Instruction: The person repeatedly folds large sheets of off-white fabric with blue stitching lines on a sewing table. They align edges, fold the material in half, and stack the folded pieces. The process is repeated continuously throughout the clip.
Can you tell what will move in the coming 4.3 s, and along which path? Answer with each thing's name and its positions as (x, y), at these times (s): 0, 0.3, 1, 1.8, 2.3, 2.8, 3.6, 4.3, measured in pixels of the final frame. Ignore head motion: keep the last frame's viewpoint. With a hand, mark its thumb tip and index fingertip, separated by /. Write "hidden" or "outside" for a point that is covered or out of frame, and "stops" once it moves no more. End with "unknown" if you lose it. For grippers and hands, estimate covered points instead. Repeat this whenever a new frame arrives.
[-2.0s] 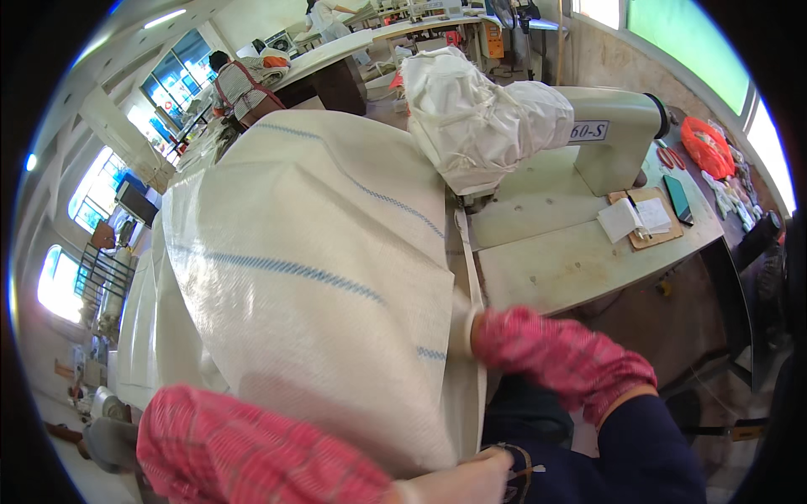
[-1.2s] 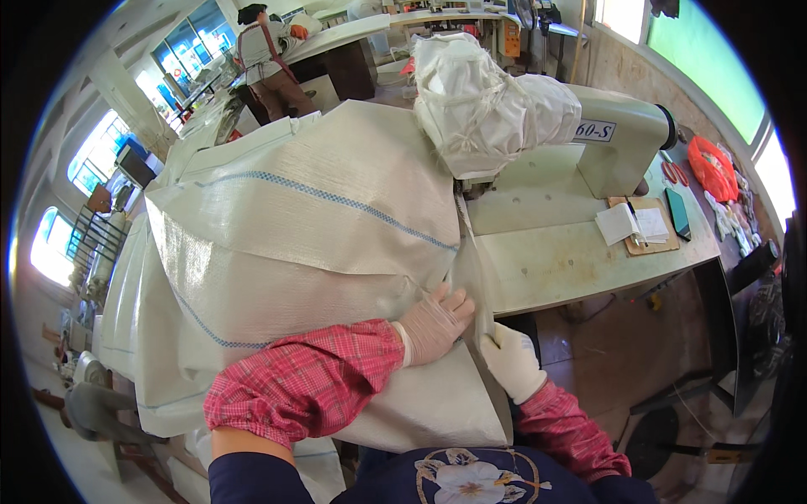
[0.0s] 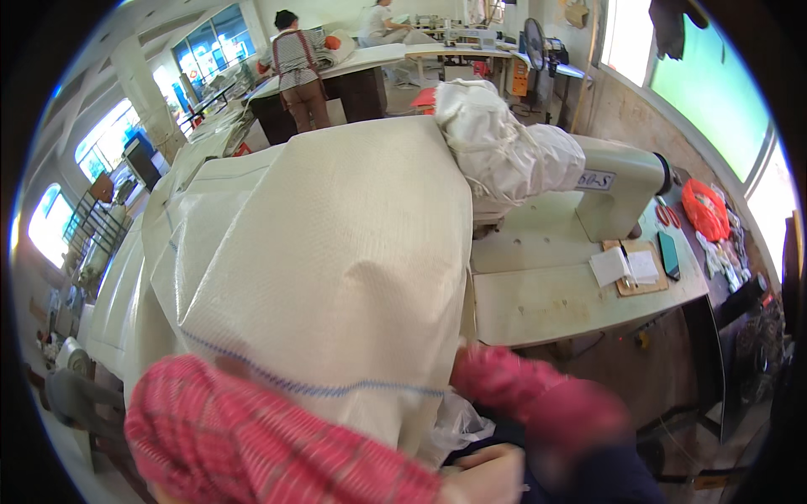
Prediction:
off-white woven sack with blue stripes: (334, 265) (339, 277) (329, 286) (336, 285) (326, 204) (343, 249) (323, 280) (307, 208)
left hand: (503, 500)/(509, 491) (451, 354)/(472, 318) (432, 372)/(451, 356) (452, 379)/(458, 376) (387, 239)/(363, 225) (501, 365)/(527, 313) (447, 372)/(462, 350) (336, 244)/(336, 238)
right hand: (426, 316)/(428, 306) (440, 449)/(435, 445) (468, 377)/(468, 363) (471, 402)/(483, 361) (458, 272)/(463, 261) (422, 421)/(409, 410) (467, 374)/(463, 367) (465, 279)/(472, 263)

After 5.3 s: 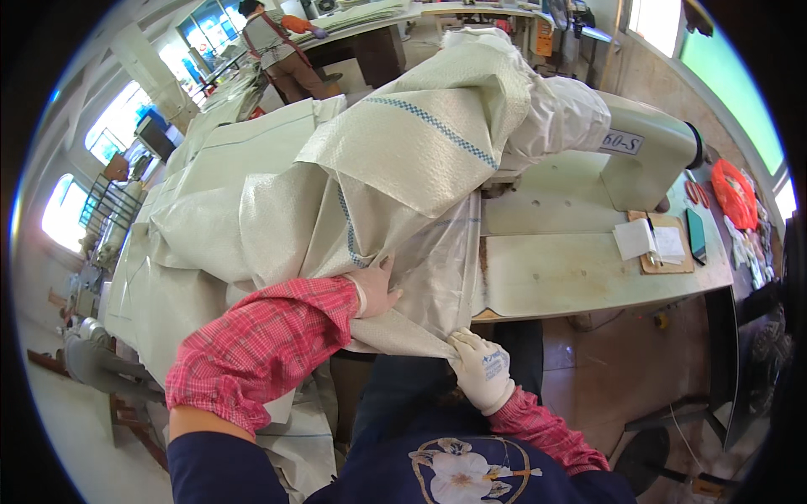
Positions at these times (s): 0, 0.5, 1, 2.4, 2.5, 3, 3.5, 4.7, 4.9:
off-white woven sack with blue stripes: (334, 202) (348, 232) (338, 224) (358, 200) (349, 192) (331, 157) (108, 280) hidden hidden
off-white woven sack with blue stripes: (246, 149) (246, 149) (246, 149) (246, 149) (246, 149) (246, 149) (246, 149) (276, 234) (285, 225)
left hand: (397, 291)/(394, 252) (447, 296)/(445, 271) (445, 291)/(448, 278) (464, 314)/(470, 303) (431, 281)/(439, 269) (376, 221)/(380, 205) (199, 369)/(197, 367) (310, 219)/(304, 219) (352, 213)/(351, 190)
right hand: (455, 358)/(453, 341) (473, 360)/(464, 333) (459, 263)/(455, 248) (487, 330)/(477, 303) (481, 346)/(474, 323) (473, 225)/(472, 209) (518, 268)/(516, 249) (409, 279)/(405, 249) (393, 299)/(391, 262)

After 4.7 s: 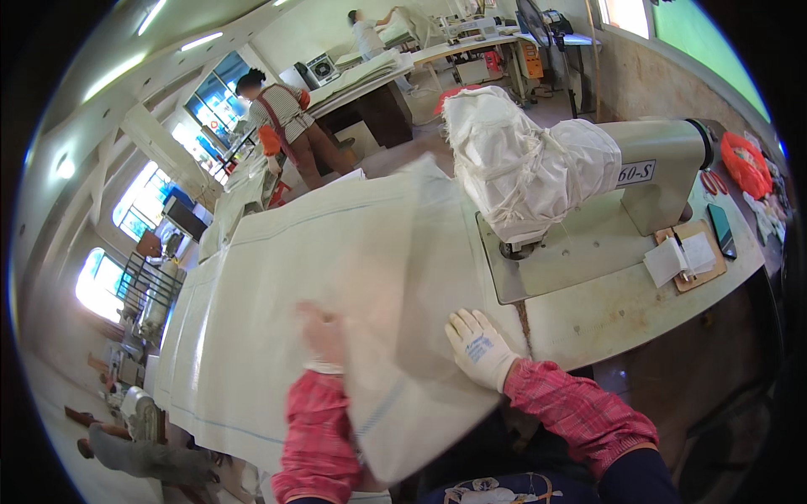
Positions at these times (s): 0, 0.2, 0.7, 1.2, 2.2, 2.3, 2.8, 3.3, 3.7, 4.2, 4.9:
off-white woven sack with blue stripes: (322, 321) (330, 311) (331, 310) (328, 314) (357, 310) (353, 310) (365, 289) (339, 342) (339, 271) (379, 363) (374, 357)
left hand: (353, 307)/(347, 307) (392, 296)/(388, 273) (454, 232)/(448, 216) (454, 228)/(446, 212) (492, 262)/(491, 258) (492, 252)/(494, 245) (418, 285)/(414, 284) outside (368, 446)/(366, 424) (483, 418)/(518, 378) (493, 399)/(497, 366)
right hand: (456, 350)/(448, 323) (444, 371)/(437, 337) (441, 412)/(434, 398) (446, 269)/(457, 276) (517, 424)/(527, 386) (519, 415)/(530, 377) (508, 284)/(512, 269) (432, 496)/(428, 478) (435, 332)/(438, 298) outside/(504, 502) (528, 421)/(541, 392)

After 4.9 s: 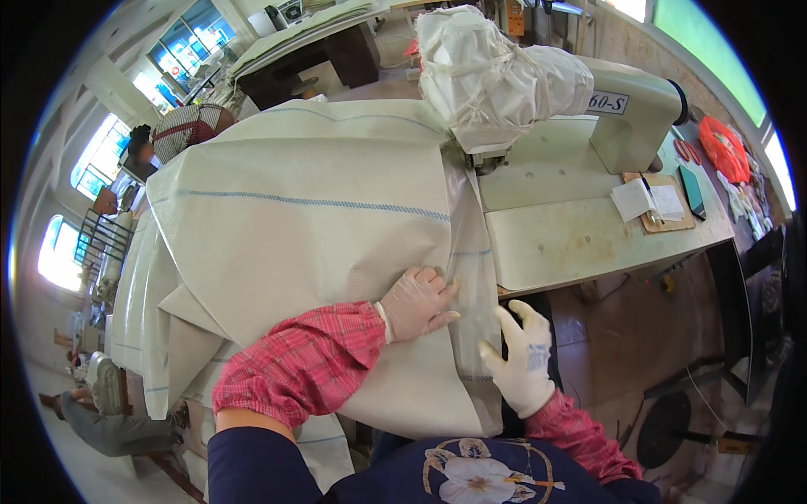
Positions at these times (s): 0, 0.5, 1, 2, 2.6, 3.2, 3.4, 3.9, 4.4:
off-white woven sack with blue stripes: (322, 265) (312, 255) (320, 256) (326, 226) (310, 268) (315, 262) (303, 221) (293, 254) (305, 268)
left hand: (450, 320)/(454, 284) (458, 320)/(464, 285) (464, 342)/(490, 319) (518, 316)/(557, 262) (455, 329)/(466, 290) (446, 307)/(462, 288) (351, 222)/(360, 198) (493, 485)/(503, 461) (441, 326)/(460, 291)
right hand: (489, 345)/(502, 312) (494, 374)/(499, 370) (491, 363)/(509, 320) (440, 378)/(428, 370) (471, 326)/(469, 318) (497, 355)/(509, 312) (480, 295)/(495, 257) (419, 279)/(418, 255) (481, 381)/(479, 369)

